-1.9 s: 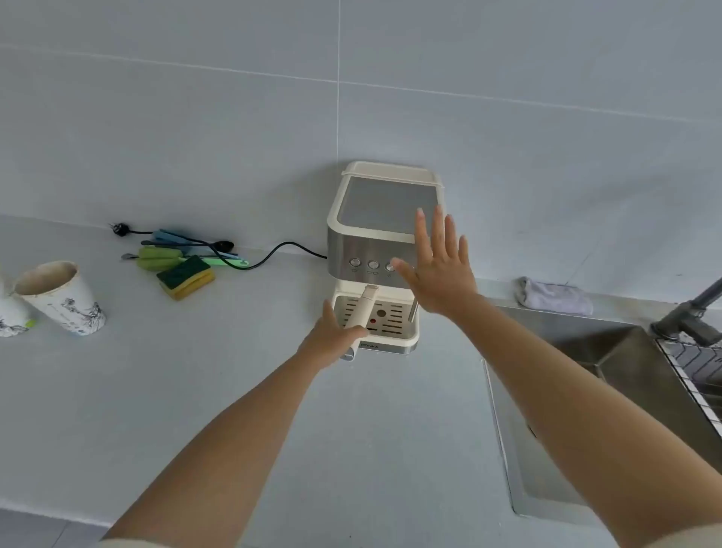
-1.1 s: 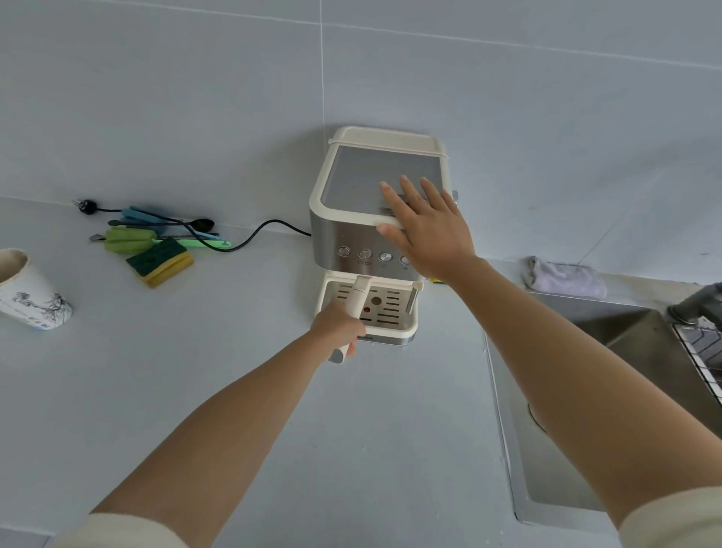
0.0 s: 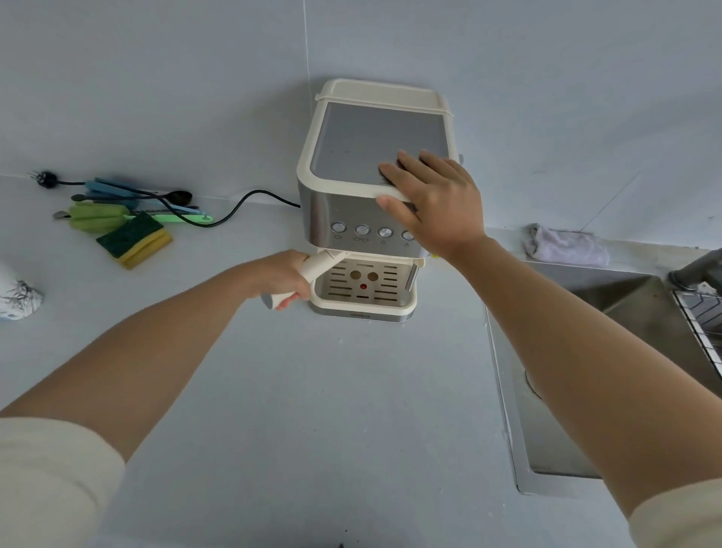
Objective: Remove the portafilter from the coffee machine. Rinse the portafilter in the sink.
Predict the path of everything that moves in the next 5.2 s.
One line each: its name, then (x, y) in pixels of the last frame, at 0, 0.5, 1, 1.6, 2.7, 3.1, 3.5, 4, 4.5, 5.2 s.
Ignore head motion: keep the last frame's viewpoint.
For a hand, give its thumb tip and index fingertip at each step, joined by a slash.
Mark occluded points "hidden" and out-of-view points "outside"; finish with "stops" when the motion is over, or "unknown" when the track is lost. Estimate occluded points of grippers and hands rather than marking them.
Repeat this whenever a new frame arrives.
portafilter with cream handle: (319, 263) (311, 263) (324, 303) (335, 347) (633, 354) (690, 322) (654, 307) (653, 307) (650, 308) (652, 314)
left hand: (302, 294)/(307, 283) (293, 293)/(297, 283) (313, 344)/(314, 335) (315, 391)/(318, 380) (600, 390)/(598, 379) (672, 363)/(667, 350) (645, 345)/(633, 331) (640, 342)/(633, 331) (636, 344)/(630, 331) (630, 349)/(630, 335)
right hand: (384, 183)/(392, 164) (381, 185)/(388, 164) (381, 184)/(388, 166) (386, 195)/(397, 163) outside outside outside outside outside outside

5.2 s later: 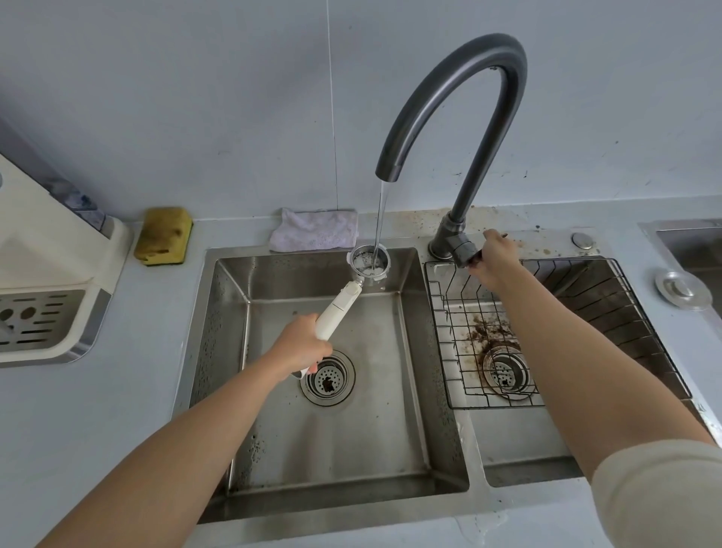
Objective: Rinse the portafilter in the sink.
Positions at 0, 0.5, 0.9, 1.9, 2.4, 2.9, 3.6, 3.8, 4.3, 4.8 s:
portafilter with cream handle: (340, 307) (343, 314) (342, 321) (342, 303) (327, 288) (334, 297) (356, 320) (358, 323) (359, 306) (348, 308)
dark gray faucet lever: (476, 255) (488, 246) stops
left hand: (323, 350)/(324, 335) (328, 358)/(330, 344) (327, 370)/(333, 355) (330, 343)/(325, 334) (302, 320)/(295, 306) (313, 333)/(311, 308) (354, 365)/(369, 349) (361, 365)/(370, 350) (362, 346)/(357, 331) (353, 352)/(353, 338)
right hand: (485, 236)/(475, 244) (380, 309)/(382, 300) (341, 314)/(343, 307) (336, 298)/(342, 285) (325, 283)/(323, 274) (330, 292)/(332, 282) (349, 306)/(363, 298) (350, 307)/(364, 296) (353, 296)/(361, 286) (346, 297)/(349, 282)

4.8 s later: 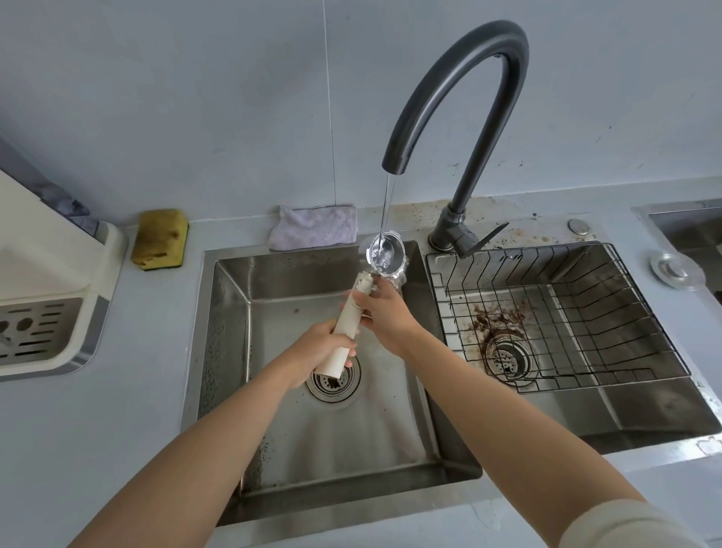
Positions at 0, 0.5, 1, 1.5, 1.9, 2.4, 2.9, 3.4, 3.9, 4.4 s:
portafilter with cream handle: (354, 304) (351, 302) (351, 292) (367, 267) (391, 236) (402, 212) (380, 236) (377, 245) (395, 215) (379, 249)
left hand: (362, 347)/(361, 333) (355, 341)/(344, 327) (352, 334)/(334, 320) (364, 297)/(351, 288) (392, 265)/(381, 257) (401, 258)/(387, 245) (376, 290)/(377, 282) (379, 299)/(379, 286) (403, 258)/(399, 254) (384, 300)/(378, 294)
right hand: (352, 293)/(354, 278) (350, 291)/(346, 281) (348, 284)/(345, 280) (367, 260)/(360, 248) (393, 222)/(386, 210) (400, 198)/(400, 191) (384, 213)/(383, 211) (383, 220)/(382, 218) (397, 189)/(397, 185) (383, 225)/(382, 220)

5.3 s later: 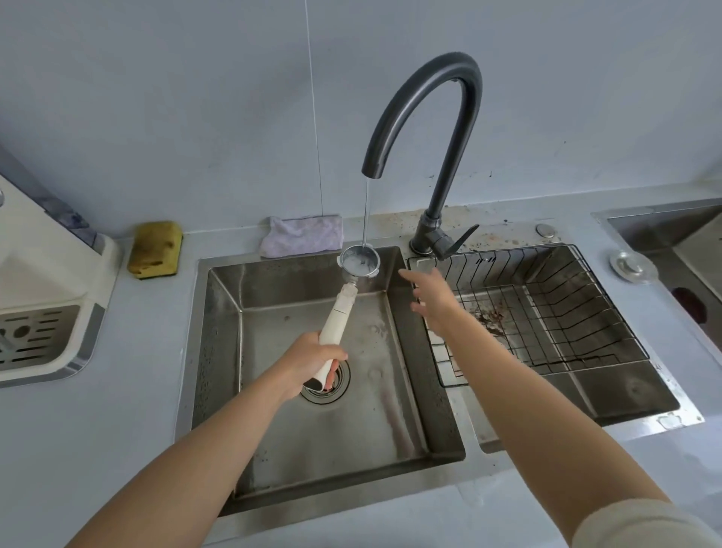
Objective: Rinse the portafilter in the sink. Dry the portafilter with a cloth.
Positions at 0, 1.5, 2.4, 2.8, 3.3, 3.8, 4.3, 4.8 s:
portafilter with cream handle: (338, 313) (327, 308) (313, 302) (287, 303) (240, 298) (232, 301) (232, 300) (254, 289)
light purple cloth: (302, 235) (302, 235) (302, 235) (302, 235) (302, 235) (300, 237) (296, 233) (275, 231)
left hand: (343, 358)/(336, 353) (326, 353)/(325, 350) (313, 352)/(290, 335) (297, 352)/(291, 337) (252, 339)/(243, 328) (246, 340)/(238, 332) (249, 339)/(239, 332) (263, 333)/(255, 324)
right hand: (396, 273)/(426, 266) (317, 297)/(327, 297) (304, 300)/(303, 279) (278, 290)/(274, 285) (282, 252)/(280, 223) (287, 258)/(274, 230) (288, 230)/(282, 222) (267, 220)/(263, 220)

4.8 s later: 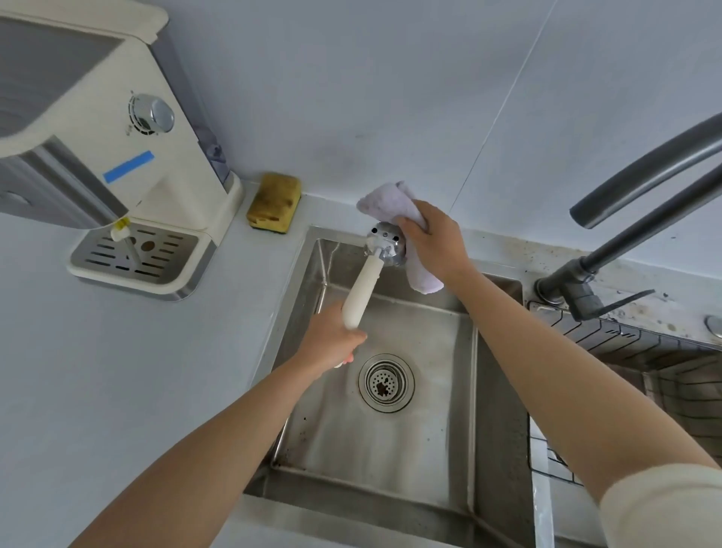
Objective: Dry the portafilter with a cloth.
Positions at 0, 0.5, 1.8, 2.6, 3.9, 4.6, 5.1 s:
portafilter with cream handle: (364, 284) (375, 295) (382, 317) (377, 307) (400, 290) (392, 271) (384, 276)
light purple cloth: (406, 229) (405, 252) (404, 273) (403, 270) (404, 286) (382, 306) (385, 342)
left hand: (358, 333)/(355, 321) (357, 349)/(355, 333) (347, 355)/(346, 333) (362, 357)/(366, 340) (400, 325)/(377, 283) (355, 269)/(357, 260) (390, 272)/(390, 288)
right hand: (404, 218)/(398, 215) (375, 244)/(374, 220) (395, 280)/(390, 275) (390, 250)/(403, 232) (354, 264)/(386, 275) (363, 285)/(355, 295) (364, 332)/(367, 328)

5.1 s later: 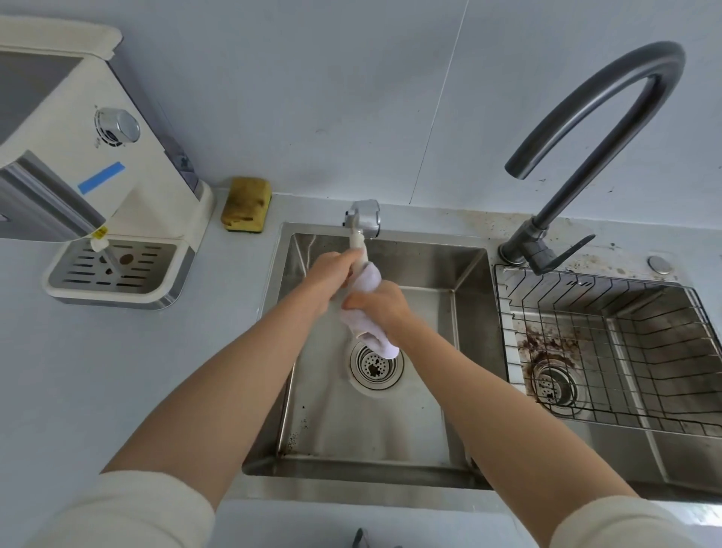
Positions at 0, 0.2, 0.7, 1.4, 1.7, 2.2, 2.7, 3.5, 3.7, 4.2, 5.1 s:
portafilter with cream handle: (358, 255) (342, 271) (329, 282) (328, 312) (342, 323) (338, 330) (341, 332) (338, 316) (342, 319) (336, 304) (318, 302)
light purple cloth: (368, 316) (364, 328) (365, 328) (406, 280) (401, 273) (384, 284) (414, 303) (395, 285) (404, 287) (398, 278) (367, 203)
left hand: (362, 250)/(365, 266) (360, 273)/(348, 276) (334, 270)/(340, 278) (350, 314)/(351, 305) (361, 342)/(369, 318) (353, 350)/(362, 332) (351, 353)/(360, 331) (346, 328)/(347, 312) (349, 332)/(349, 318) (346, 316)/(346, 304) (333, 313)/(329, 302)
right hand: (347, 309)/(349, 306) (328, 324)/(334, 305) (335, 314)/(344, 323) (391, 259)/(393, 259) (382, 266)/(397, 228) (395, 298)/(364, 277) (377, 287)/(385, 292) (366, 260)/(363, 273) (375, 263)/(379, 270) (379, 245)/(370, 263) (374, 205)/(358, 192)

